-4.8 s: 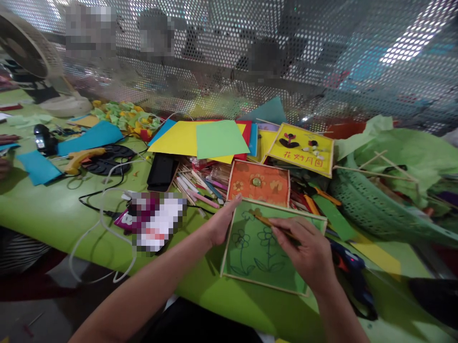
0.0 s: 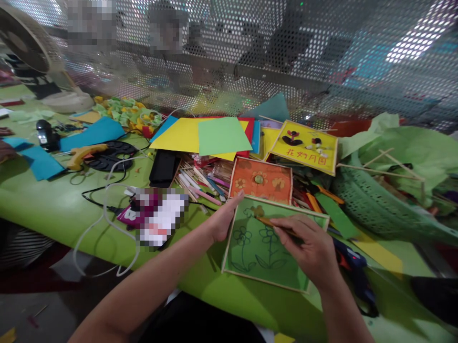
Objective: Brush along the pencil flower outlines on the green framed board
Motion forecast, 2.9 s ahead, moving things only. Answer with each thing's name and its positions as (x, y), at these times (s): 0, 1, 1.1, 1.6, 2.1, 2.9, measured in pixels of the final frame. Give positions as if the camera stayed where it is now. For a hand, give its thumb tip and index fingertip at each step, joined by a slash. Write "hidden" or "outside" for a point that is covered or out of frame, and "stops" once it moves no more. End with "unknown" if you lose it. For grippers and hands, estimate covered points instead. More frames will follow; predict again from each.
yellow-orange brush pen: (276, 226) (275, 226) (275, 225) (275, 223) (276, 226) (286, 220)
right hand: (278, 226)/(271, 224) (277, 227)/(271, 224) (278, 226)/(271, 222) (278, 225)/(272, 221) (278, 227)/(273, 225) (288, 224)/(284, 218)

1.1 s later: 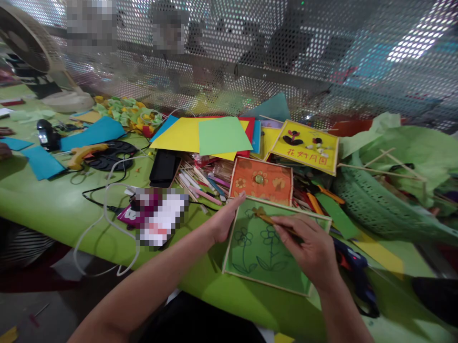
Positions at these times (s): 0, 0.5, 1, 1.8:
yellow-orange brush pen: (276, 225) (276, 223) (276, 226) (286, 220)
right hand: (278, 225)/(272, 222) (278, 225)/(272, 221) (279, 227)/(273, 225) (288, 224)/(285, 218)

